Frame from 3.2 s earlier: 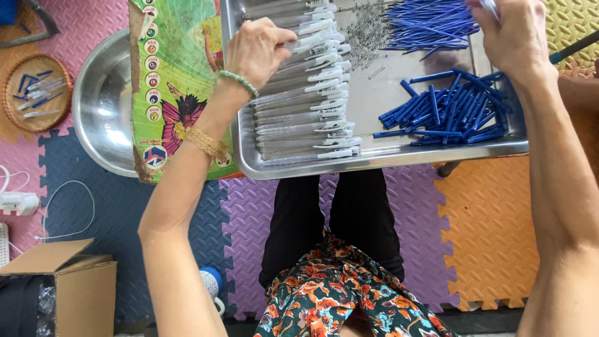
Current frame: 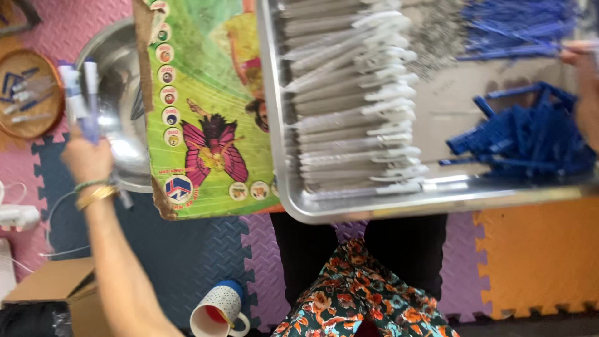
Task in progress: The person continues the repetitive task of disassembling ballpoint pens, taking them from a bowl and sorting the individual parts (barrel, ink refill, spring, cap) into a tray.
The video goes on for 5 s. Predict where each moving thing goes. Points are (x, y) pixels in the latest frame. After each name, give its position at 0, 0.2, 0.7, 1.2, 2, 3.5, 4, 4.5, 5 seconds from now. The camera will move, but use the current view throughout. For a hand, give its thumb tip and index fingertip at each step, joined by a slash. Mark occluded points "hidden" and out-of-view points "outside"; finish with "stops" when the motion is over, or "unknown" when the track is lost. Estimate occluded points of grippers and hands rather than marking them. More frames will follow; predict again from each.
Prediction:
clear blue ballpoint pen with barcode label: (580, 47) (537, 84) (487, 104) (598, 165) hidden (544, 200) (532, 198) (517, 209) (520, 145)
bunch of blue and white pens: (86, 117) (84, 130) (232, 146) (257, 150) (252, 153) stops
ballpoint pen with white clip: hidden hidden hidden hidden (212, 111) (397, 174) (396, 173) (392, 167) (398, 193)
left hand: (100, 140)/(86, 121) (99, 148)/(89, 137) (208, 130)/(203, 112) (248, 121)/(227, 109) (211, 84)/(212, 99) (402, 193)/(415, 156) (404, 191)/(414, 157) (399, 189)/(404, 148) (399, 207)/(416, 168)
right hand: (582, 57)/(562, 55) (556, 83)/(532, 67) (510, 108)/(493, 96) (549, 143)/(520, 126) outside (435, 177)/(440, 168) (428, 164)/(441, 169) (414, 164)/(429, 170) (480, 151)/(451, 117)

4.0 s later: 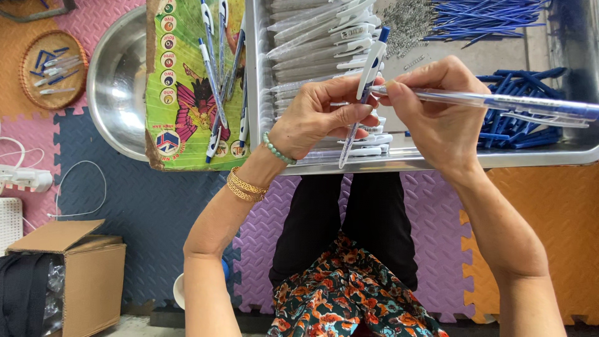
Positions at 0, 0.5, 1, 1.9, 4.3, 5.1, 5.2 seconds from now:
clear blue ballpoint pen with barcode label: (487, 100) (474, 115) (467, 38) (566, 45) (571, 82) (488, 68) (487, 69)
ballpoint pen with white clip: (363, 97) (359, 92) (363, 113) (355, 134) hidden hidden hidden
ballpoint pen with white clip: hidden hidden hidden hidden (201, 67) (360, 95) (363, 96)
left hand: (369, 111)/(381, 83) (364, 110)/(371, 75) (366, 130)/(385, 95) (368, 141)/(395, 83) (204, 66)/(204, 61) (360, 105)/(380, 79) (363, 107)/(380, 79)
right hand: (390, 80)/(403, 86) (376, 82)/(392, 88) (429, 48)/(405, 23) (546, 58)/(543, 56) (590, 51)/(565, 58) (388, 76)/(400, 76) (386, 77)/(400, 77)

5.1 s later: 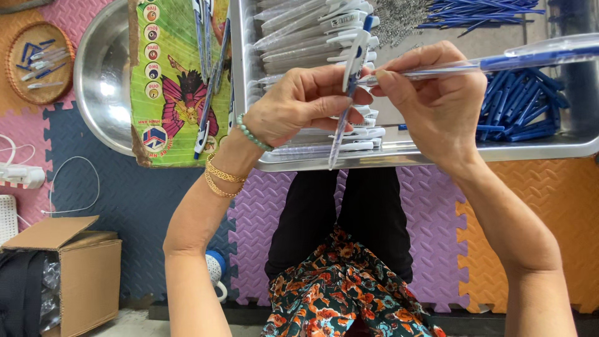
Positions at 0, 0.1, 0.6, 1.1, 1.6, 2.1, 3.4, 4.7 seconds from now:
clear blue ballpoint pen with barcode label: (482, 64) (481, 65) (467, 124) (472, 25) (583, 36) (591, 41) hidden hidden
ballpoint pen with white clip: (350, 92) (353, 93) (356, 99) (367, 117) (355, 150) (390, 133) (388, 75) hidden
thin blue ink refill: hidden hidden hidden hidden (471, 64) (471, 79) hidden hidden
blue pen plunger cap: (369, 22) (368, 23) (371, 28) (407, 59) (547, 24) (535, 49) hidden hidden
left hand: (350, 103)/(371, 74) (353, 105)/(372, 74) (360, 109)/(371, 80) (367, 127)/(391, 91) (365, 152)/(401, 93) (402, 133)/(429, 74) (412, 73)/(429, 19) outside/(324, 26)
right hand: (379, 72)/(392, 72) (376, 74)/(390, 73) (374, 87)/(380, 90) (411, 47)/(399, 50) outside/(566, 19) (584, 15)/(562, 29) unknown

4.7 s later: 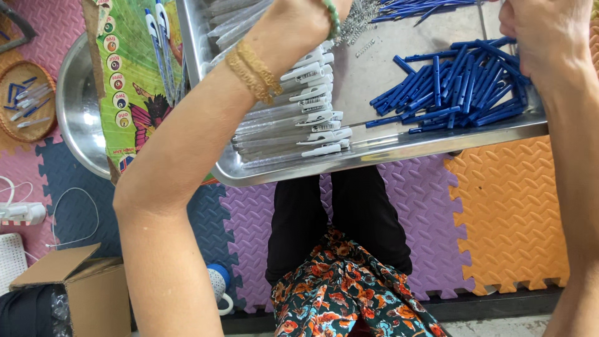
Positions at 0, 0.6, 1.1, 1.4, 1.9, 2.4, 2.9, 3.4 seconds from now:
clear blue ballpoint pen with barcode label: hidden hidden outside (513, 4) (452, 59) (418, 86) (395, 152) (429, 27)
ballpoint pen with white clip: (157, 54) (160, 58) (161, 59) (125, 45) (273, 104) (294, 120) (299, 122) (323, 136)
left hand: (266, 11)/(276, 36) (260, 46)/(262, 24) (164, 66)/(161, 56) (133, 53)/(131, 38) (288, 117)/(303, 86) (309, 137)/(321, 93) (319, 133)/(321, 92) (333, 153)/(354, 102)
right hand: outside/(510, 5) outside (477, 8)/(473, 14) outside/(472, 44) (366, 92)/(373, 79) (334, 99)/(344, 91) (325, 117)/(328, 118) (376, 65)/(362, 57)

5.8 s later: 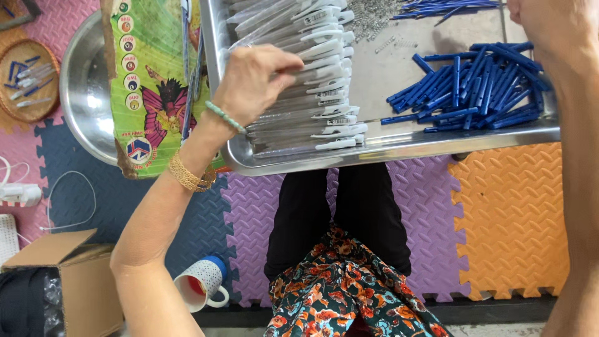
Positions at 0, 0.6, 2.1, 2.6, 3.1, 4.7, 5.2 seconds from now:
clear blue ballpoint pen with barcode label: hidden outside (467, 78) (403, 171) (479, 35) hidden hidden
ballpoint pen with white clip: hidden (201, 57) (340, 98) (348, 98) (374, 119) hidden hidden
left hand: (300, 80)/(306, 65) (201, 68)/(194, 58) (341, 116)/(352, 73) (349, 115)/(359, 77) (378, 138)/(403, 90) unknown
right hand: outside/(548, 4) outside/(477, 2) (368, 80)/(384, 81) (369, 124)/(363, 114) (434, 41)/(431, 60) unknown

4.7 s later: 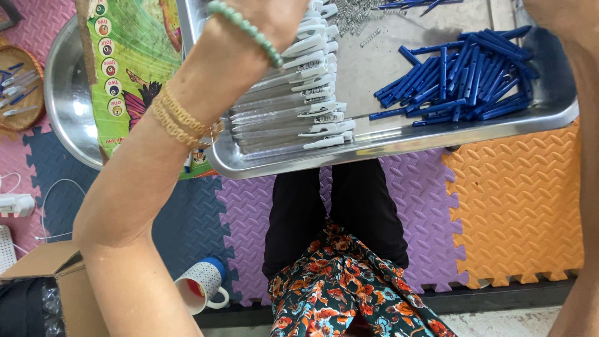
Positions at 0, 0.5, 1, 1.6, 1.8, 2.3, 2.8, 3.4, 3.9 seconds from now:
clear blue ballpoint pen with barcode label: hidden hidden hidden (402, 19) (377, 35) (404, 10) (432, 39) (458, 33) (415, 131)
ballpoint pen with white clip: hidden hidden (188, 104) (159, 59) (225, 64) (338, 102) (332, 80) (334, 70) (337, 73)

